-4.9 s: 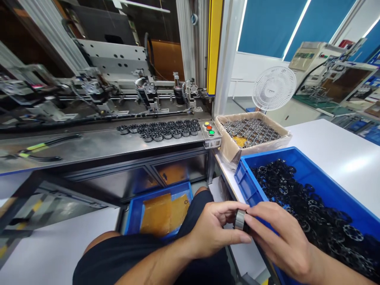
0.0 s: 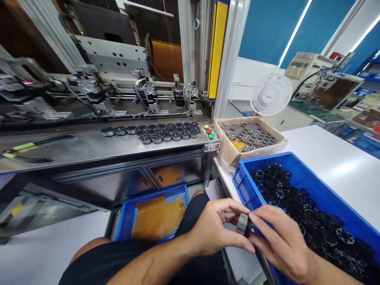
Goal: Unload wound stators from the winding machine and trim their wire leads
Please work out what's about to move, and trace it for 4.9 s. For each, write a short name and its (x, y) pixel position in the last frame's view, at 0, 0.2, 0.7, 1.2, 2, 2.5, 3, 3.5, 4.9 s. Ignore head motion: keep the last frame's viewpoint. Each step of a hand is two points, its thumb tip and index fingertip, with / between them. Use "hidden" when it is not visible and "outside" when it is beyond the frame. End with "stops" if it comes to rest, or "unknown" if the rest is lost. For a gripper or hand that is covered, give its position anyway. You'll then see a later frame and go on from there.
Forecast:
steel stator core: (242, 223) (242, 224) (234, 199) (233, 208) (244, 217) (243, 220) (243, 219) (248, 231) hidden
black plastic end cap: (248, 226) (248, 227) (237, 205) (228, 209) hidden hidden hidden hidden hidden
left hand: (253, 274)/(247, 214) (254, 274)/(249, 217) (237, 204)/(240, 193) (241, 224)/(244, 200) (257, 238)/(256, 206) (255, 250)/(254, 211) (257, 245)/(259, 210) (256, 252)/(270, 222) (142, 135)/(142, 126)
right hand: (256, 232)/(250, 220) (255, 234)/(248, 222) (263, 192)/(264, 190) (271, 200)/(264, 197) (260, 228)/(254, 224) (262, 231)/(251, 222) (260, 230)/(250, 220) (260, 237)/(251, 223) (259, 200)/(253, 197)

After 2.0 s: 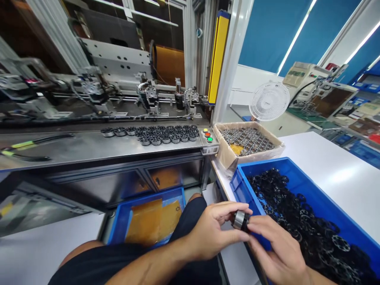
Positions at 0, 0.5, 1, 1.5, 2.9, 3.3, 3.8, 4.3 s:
steel stator core: (239, 220) (238, 223) (239, 223) (242, 235) hidden hidden hidden hidden
left hand: (252, 242)/(252, 209) (249, 254)/(250, 214) (252, 248)/(254, 214) (250, 255)/(264, 226) (142, 137)/(142, 128) (240, 142)/(238, 137) (243, 138)/(240, 134) (232, 228)/(235, 197)
right hand: (255, 232)/(248, 228) (257, 235)/(246, 225) (255, 234)/(245, 223) (254, 240)/(246, 226) (256, 205)/(250, 202) (254, 206)/(251, 211) unknown

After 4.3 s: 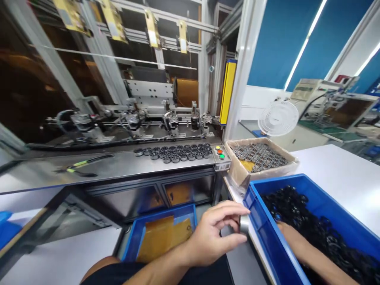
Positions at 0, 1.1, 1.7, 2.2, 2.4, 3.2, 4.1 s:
steel stator core: (243, 224) (261, 248) (256, 232) (242, 238) (243, 231) (259, 245) (258, 246)
black plastic end cap: hidden (267, 252) (254, 242) (243, 234) (239, 231) (254, 242) hidden
left hand: (247, 246)/(248, 215) outside/(268, 240) (262, 246)/(268, 228) (255, 256)/(256, 234) (251, 251)/(254, 224) (272, 281)/(266, 235) (272, 282)/(267, 239)
right hand: (273, 230)/(273, 238) (277, 258)/(271, 244) (280, 218)/(277, 205) (277, 231)/(273, 232) (272, 231)/(271, 235) (276, 260)/(268, 260) (274, 259)/(264, 246)

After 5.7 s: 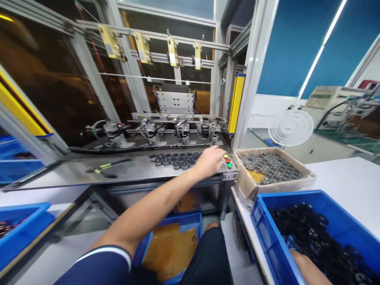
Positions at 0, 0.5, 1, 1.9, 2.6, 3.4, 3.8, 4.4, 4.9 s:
steel stator core: hidden hidden (243, 217) (260, 280) (257, 279) (243, 260) (242, 253) (259, 279) (258, 281)
black plastic end cap: hidden hidden hidden outside outside (238, 262) (236, 252) (252, 273) (251, 277)
left hand: (223, 164)/(224, 157) (259, 166)/(256, 161) (252, 227)/(254, 211) outside/(271, 267) outside/(267, 267) (258, 282)/(258, 260) (250, 275)/(258, 240) outside/(272, 268) outside/(270, 269)

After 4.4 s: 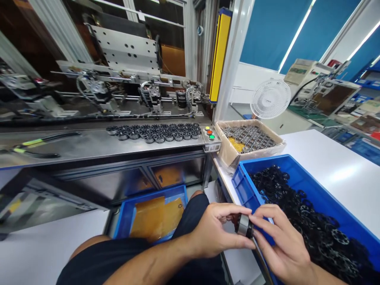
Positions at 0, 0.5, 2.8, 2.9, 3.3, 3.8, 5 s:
steel stator core: hidden hidden (222, 177) (211, 189) (240, 222) (239, 222) (240, 225)
left hand: (255, 256)/(254, 215) (253, 268)/(253, 216) (228, 186)/(229, 169) (217, 208)/(217, 186) (249, 254)/(248, 213) (247, 252)/(245, 213) (249, 256)/(250, 218)

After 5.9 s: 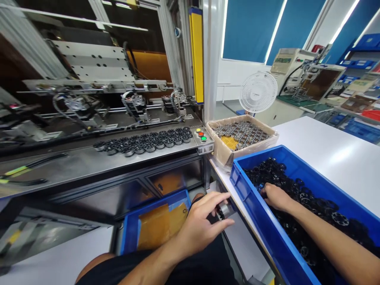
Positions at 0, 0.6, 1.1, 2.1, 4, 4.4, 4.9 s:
green-handled cutting pliers: (13, 175) (13, 175) (13, 175) (13, 175) (13, 175) (8, 178) (4, 170)
steel stator core: (222, 211) (225, 211) (230, 220) (232, 226) hidden hidden hidden
black plastic end cap: (218, 214) (219, 211) (224, 219) hidden hidden hidden hidden
black plastic end cap: hidden (249, 210) (236, 222) (239, 228) hidden hidden hidden
left hand: (233, 222)/(232, 198) (235, 232)/(235, 202) (243, 249)/(239, 210) (241, 277)/(241, 217) outside outside unknown

